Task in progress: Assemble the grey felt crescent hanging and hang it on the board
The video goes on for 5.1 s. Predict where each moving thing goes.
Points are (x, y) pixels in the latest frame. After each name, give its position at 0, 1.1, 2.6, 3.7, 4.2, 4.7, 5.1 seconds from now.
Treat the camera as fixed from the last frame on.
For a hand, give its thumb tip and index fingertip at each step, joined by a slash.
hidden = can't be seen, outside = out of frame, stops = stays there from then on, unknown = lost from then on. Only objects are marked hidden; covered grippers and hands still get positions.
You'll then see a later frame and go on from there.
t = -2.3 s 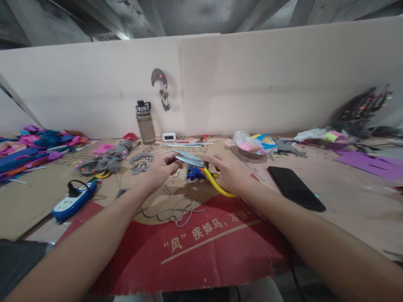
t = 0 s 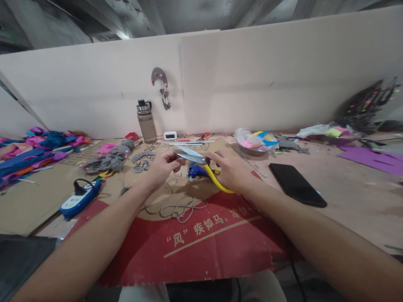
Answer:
scissors with yellow and red handles: (208, 163) (208, 165) (207, 165) (212, 156) (221, 154) (220, 163) (218, 161)
left hand: (184, 163)/(186, 159) (182, 160)/(183, 161) (183, 161)/(186, 162) (183, 157)/(185, 150) (188, 160)/(190, 149) (184, 161)/(186, 150) (183, 160)/(186, 153)
right hand: (213, 168)/(203, 155) (207, 167)/(202, 159) (208, 168)/(202, 156) (207, 161)/(207, 152) (224, 158)/(221, 153) (226, 165)/(223, 159) (222, 161)/(218, 162)

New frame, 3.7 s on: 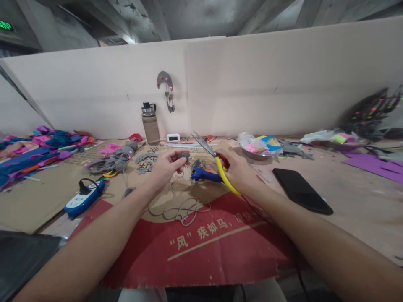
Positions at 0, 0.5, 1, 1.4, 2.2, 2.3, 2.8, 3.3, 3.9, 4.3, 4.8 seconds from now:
scissors with yellow and red handles: (217, 159) (225, 158) (223, 166) (222, 165) (230, 166) stops
right hand: (212, 163)/(212, 154) (228, 161)/(225, 156) (230, 168)/(227, 162) (226, 164)/(222, 164) (187, 155)/(186, 155) (187, 157)/(185, 159) (189, 161)/(190, 162) (188, 160)/(190, 158) (189, 160)/(191, 165) (182, 164)/(187, 163) (190, 157)/(190, 159)

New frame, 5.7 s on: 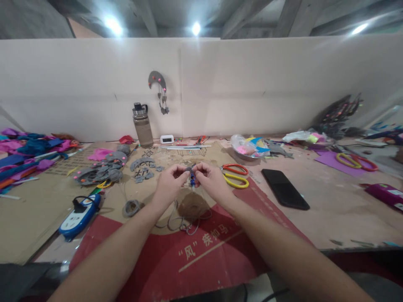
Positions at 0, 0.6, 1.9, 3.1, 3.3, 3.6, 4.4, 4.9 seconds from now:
small grey felt piece with string: (190, 169) (190, 170) (191, 171) (188, 168) (186, 167) (182, 166) (187, 171) (181, 164)
left hand: (190, 172)/(189, 173) (191, 172)/(188, 173) (193, 173)/(186, 175) (187, 168)/(185, 169) (186, 166)/(183, 168) (183, 166)/(179, 166) (186, 169)/(182, 168) (180, 165)/(177, 165)
right hand: (195, 171)/(192, 172) (193, 172)/(194, 170) (198, 170)/(198, 172) (193, 168)/(192, 176) (194, 167)/(192, 173) (188, 176)/(192, 176) (194, 159)/(194, 164) (185, 169)/(189, 167)

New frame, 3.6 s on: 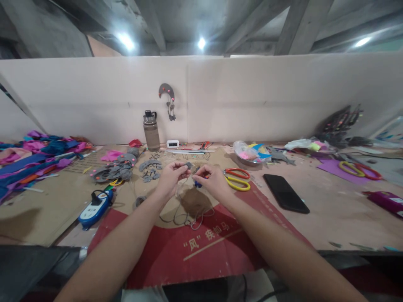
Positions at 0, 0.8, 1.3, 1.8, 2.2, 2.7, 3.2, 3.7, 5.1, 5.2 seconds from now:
left hand: (190, 166)/(186, 166) (192, 169)/(188, 168) (187, 165)/(184, 165) (191, 167)/(189, 169) (192, 170)/(191, 172) (186, 165)/(184, 166) (190, 168)/(188, 170) (193, 168)/(190, 170) (189, 165)/(187, 165) (190, 166)/(189, 166)
right hand: (193, 175)/(197, 176) (199, 160)/(199, 165) (191, 168)/(194, 167) (196, 164)/(194, 168) (194, 167)/(193, 169) (198, 166)/(195, 168) (199, 168)/(195, 167) (193, 166)/(194, 167) (193, 165)/(190, 171) (191, 168)/(188, 174)

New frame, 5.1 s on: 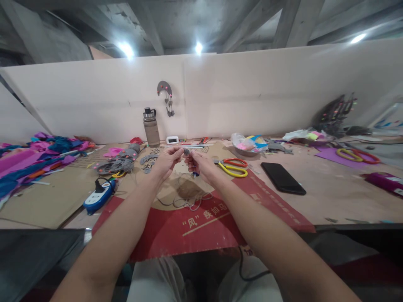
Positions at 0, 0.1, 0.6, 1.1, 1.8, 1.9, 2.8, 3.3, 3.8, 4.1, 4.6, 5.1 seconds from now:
left hand: (185, 149)/(184, 151) (186, 151)/(186, 152) (188, 152)/(186, 154) (186, 152)/(185, 153) (186, 149)/(187, 153) (188, 151)/(187, 154) (182, 149)/(180, 149) (180, 149)/(178, 150) (184, 153)/(181, 156) (190, 153)/(188, 153) (191, 157)/(189, 159) (185, 152)/(183, 153)
right hand: (189, 150)/(187, 157) (187, 152)/(185, 159) (189, 151)/(192, 158) (190, 151)/(192, 158) (191, 152)/(193, 157) (191, 152)/(193, 157) (193, 150)/(193, 155) (186, 157)/(189, 158) (187, 154)/(186, 156) (191, 152)/(192, 155) (192, 157)/(193, 161) (193, 152)/(194, 154)

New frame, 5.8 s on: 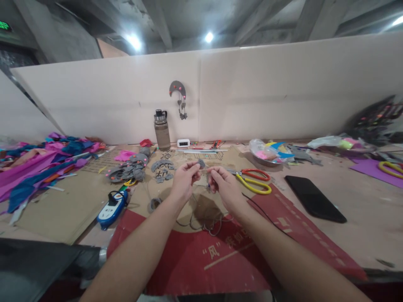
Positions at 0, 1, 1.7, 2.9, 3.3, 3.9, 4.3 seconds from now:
small grey felt piece with string: (201, 164) (152, 160) (155, 173) (157, 177) stops
left hand: (202, 164)/(198, 164) (152, 161)/(151, 160) (155, 178)/(156, 177) (157, 179)/(157, 179) (158, 181)/(157, 179) (159, 179)/(158, 178) (157, 175)/(157, 175)
right hand: (211, 170)/(208, 172) (162, 187)/(157, 181) (170, 182)/(166, 182) (168, 185)/(164, 187) stops

